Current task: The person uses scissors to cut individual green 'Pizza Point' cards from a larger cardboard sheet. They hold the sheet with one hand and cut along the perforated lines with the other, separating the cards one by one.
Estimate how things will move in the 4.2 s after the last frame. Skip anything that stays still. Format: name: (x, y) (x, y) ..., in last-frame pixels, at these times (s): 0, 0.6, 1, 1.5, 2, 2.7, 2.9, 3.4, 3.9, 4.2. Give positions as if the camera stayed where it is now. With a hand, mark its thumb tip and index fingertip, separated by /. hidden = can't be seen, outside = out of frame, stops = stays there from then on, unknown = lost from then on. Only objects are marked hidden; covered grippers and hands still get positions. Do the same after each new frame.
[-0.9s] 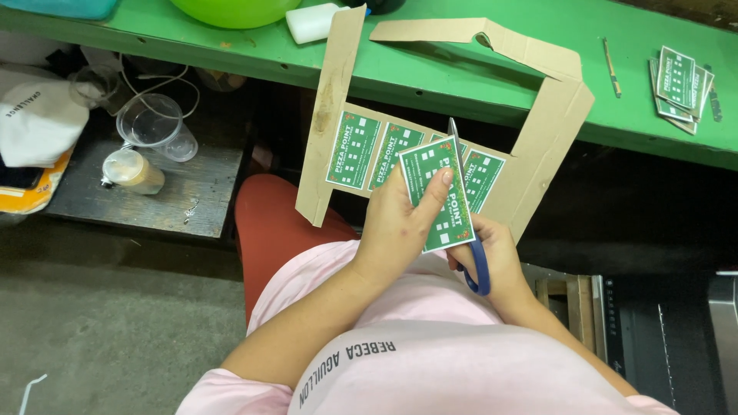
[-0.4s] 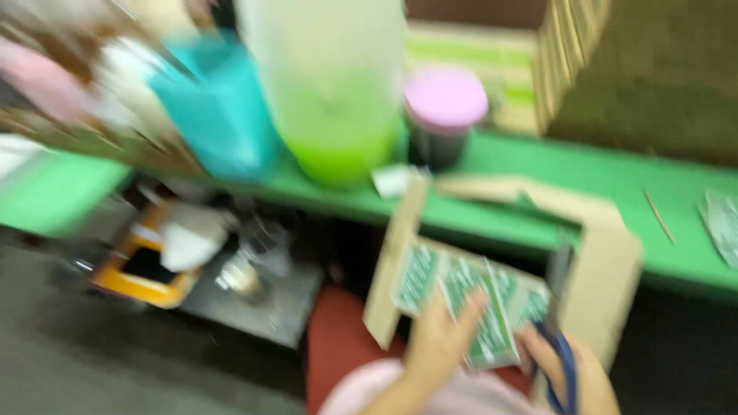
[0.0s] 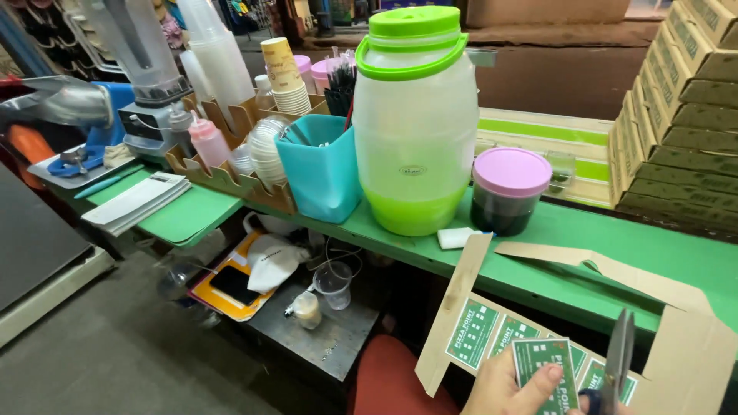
green Pizza Point card: (545, 378) (561, 366) (571, 355) (583, 384) (565, 379) (525, 339) (529, 342) (521, 337) (507, 324) (503, 322)
blue-handled scissors: (610, 386) (626, 380) (652, 374) (673, 369) (659, 372) (589, 390) (584, 386) (576, 390) (564, 397) (559, 399)
left hand: (560, 366)/(564, 362) (506, 319)/(547, 322) (557, 372)/(557, 371) (556, 386)/(559, 382) (532, 346)/(540, 325) (543, 349)/(537, 349) (555, 362)/(548, 362) (543, 345)/(538, 342) (531, 330)/(521, 318) (526, 327)/(515, 313)
right hand: (547, 380)/(548, 376) (576, 388)/(583, 395) (598, 374)/(599, 390) (624, 378)/(625, 381) (606, 388)/(614, 391) (572, 414)/(554, 399) (563, 410)/(548, 392) (557, 413)/(544, 400) outside/(533, 407) outside/(530, 407)

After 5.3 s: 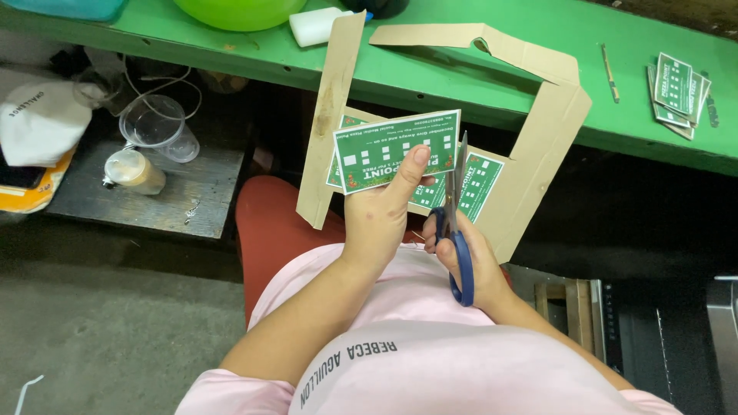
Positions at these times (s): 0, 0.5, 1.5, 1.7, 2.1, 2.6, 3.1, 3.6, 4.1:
left hand: (425, 161)/(413, 146) (420, 151)/(411, 137) (420, 154)/(412, 140) (420, 153)/(413, 138) (419, 151)/(409, 134) (419, 153)/(407, 132) (418, 152)/(405, 129) (420, 153)/(406, 129) (430, 157)/(425, 149)

